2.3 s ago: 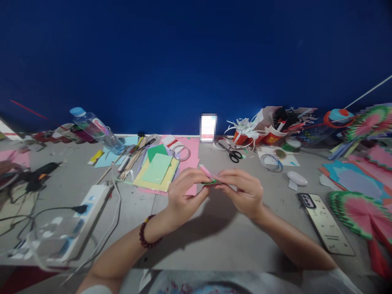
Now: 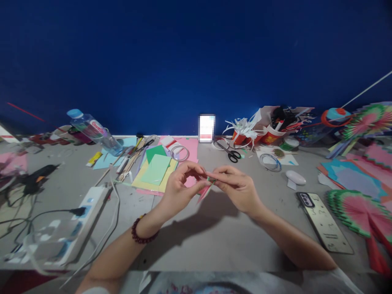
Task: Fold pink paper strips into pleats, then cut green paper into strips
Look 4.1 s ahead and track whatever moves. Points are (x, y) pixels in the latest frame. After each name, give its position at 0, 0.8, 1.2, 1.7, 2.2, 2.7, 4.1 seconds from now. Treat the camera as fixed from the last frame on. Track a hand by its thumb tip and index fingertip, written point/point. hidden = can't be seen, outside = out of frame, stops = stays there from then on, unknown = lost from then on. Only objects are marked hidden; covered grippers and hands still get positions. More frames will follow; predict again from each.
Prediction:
pink paper strip with green edge: (206, 187) (209, 191) (210, 190) (208, 197) (210, 195) (208, 193) (213, 187)
left hand: (210, 181)/(203, 175) (208, 186)/(213, 185) (210, 188)/(215, 187) (210, 189)/(215, 188) (211, 186)/(213, 187) (212, 182)/(210, 180) (206, 175)/(204, 176)
right hand: (215, 182)/(207, 175) (215, 186)/(211, 180) (215, 191)/(214, 184) (215, 190)/(216, 186) (216, 184)/(217, 183) (212, 184)/(210, 178) (213, 182)/(211, 181)

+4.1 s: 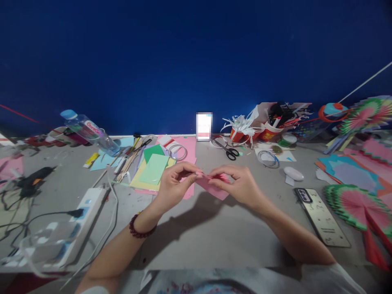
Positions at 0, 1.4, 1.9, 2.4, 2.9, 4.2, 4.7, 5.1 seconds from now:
pink paper strip with green edge: (210, 185) (212, 188) (210, 185) (206, 185) (209, 199) (203, 178) (206, 175) (207, 173)
left hand: (202, 174)/(200, 174) (202, 173)/(197, 170) (199, 175)/(199, 177) (198, 178)/(196, 181) (194, 192)/(199, 197) (193, 170)/(195, 176) (201, 170)/(206, 174) (203, 171)/(206, 174)
right hand: (210, 180)/(208, 179) (208, 179)/(207, 181) (207, 178)/(201, 178) (208, 178)/(204, 184) (214, 193)/(210, 196) (212, 174)/(207, 173) (210, 175)/(208, 170) (210, 172)/(210, 172)

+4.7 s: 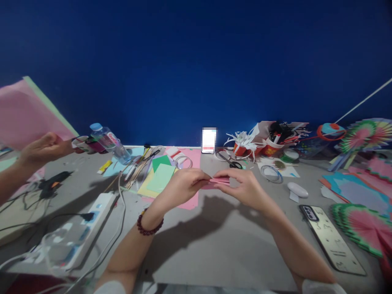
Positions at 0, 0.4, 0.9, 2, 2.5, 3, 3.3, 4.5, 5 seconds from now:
pink paper strip with green edge: (211, 184) (213, 183) (213, 183) (217, 181) (215, 178) stops
left hand: (207, 179)/(211, 183) (209, 180)/(212, 183) (210, 180)/(213, 183) (214, 180)/(217, 177) (213, 173)/(218, 169) (214, 176)/(219, 172) stops
right hand: (215, 184)/(213, 179) (215, 182)/(215, 182) (217, 180)/(216, 183) (220, 177)/(215, 179) (220, 173)/(216, 168) (224, 175)/(218, 173) (224, 176)/(222, 176) (221, 180)/(221, 180) (223, 184)/(218, 183)

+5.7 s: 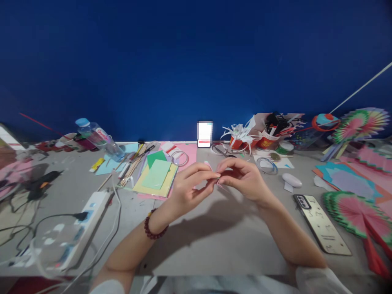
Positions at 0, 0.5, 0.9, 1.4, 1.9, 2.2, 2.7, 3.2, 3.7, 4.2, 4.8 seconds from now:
pink paper strip with green edge: (216, 179) (218, 184) (221, 180) (216, 183) (214, 186) (215, 185) (210, 189) (209, 181) (214, 174) (214, 175) (212, 179)
left hand: (214, 182)/(220, 177) (212, 179)/(220, 175) (214, 176)/(217, 161) (214, 172)/(212, 169) (215, 174)/(215, 173) (215, 176)/(214, 176) (214, 177)/(212, 178) (213, 176)/(215, 176) (213, 176)/(220, 169) (212, 175)/(218, 174) (213, 172)/(211, 183)
right hand: (217, 180)/(219, 174) (216, 178)/(218, 174) (218, 166)/(218, 157) (217, 170)/(217, 168) (218, 173)/(217, 171) (219, 175)/(217, 175) (217, 177)/(217, 174) (218, 176)/(215, 174) (224, 174)/(220, 174) (217, 174)/(215, 172) (223, 160)/(223, 164)

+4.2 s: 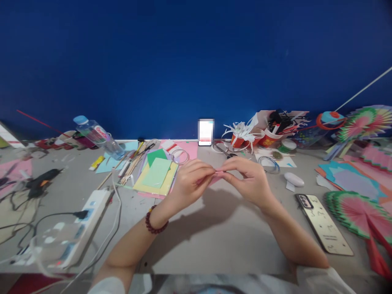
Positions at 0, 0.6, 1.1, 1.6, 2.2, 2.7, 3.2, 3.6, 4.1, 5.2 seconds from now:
pink paper strip with green edge: (216, 176) (214, 178) (220, 171) (221, 170) (210, 152) (212, 159) (216, 170) (212, 163) (211, 169) (211, 169)
left hand: (214, 175)/(220, 174) (215, 172)/(213, 182) (211, 176)/(205, 183) (206, 177)/(211, 174) (205, 157)/(208, 162) (206, 168)/(207, 174) (199, 172)/(204, 179) (199, 165)/(202, 166) (199, 175)/(203, 174) (200, 170)/(200, 171)
right hand: (220, 174)/(217, 173) (225, 160)/(226, 163) (231, 152)/(233, 155) (233, 152)/(235, 156) (217, 169)/(213, 172) (215, 163)/(216, 155) (226, 168)/(221, 165) (224, 162)/(222, 166) (223, 173)/(221, 175) (225, 170)/(221, 171)

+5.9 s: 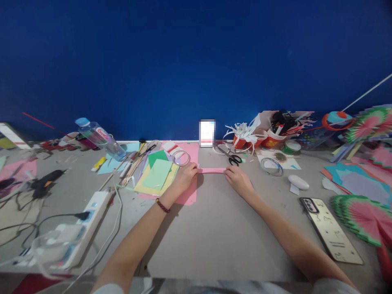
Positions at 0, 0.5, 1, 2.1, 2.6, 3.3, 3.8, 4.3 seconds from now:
pink paper strip with green edge: (212, 171) (212, 171) (211, 171) (211, 171) (210, 171) (210, 171) (217, 172) (215, 162)
left hand: (198, 172)/(199, 173) (194, 173)/(197, 177) (194, 175)/(197, 176) (205, 187)/(202, 174) (205, 182)/(205, 174) (205, 184)/(206, 173) (217, 175)/(215, 173) (215, 163)/(216, 164)
right hand: (226, 173)/(224, 175) (229, 175)/(224, 174) (230, 177)/(225, 174) (223, 184)/(218, 173) (223, 183)/(217, 173) (219, 183)/(215, 174) (226, 170)/(221, 165) (223, 160)/(222, 150)

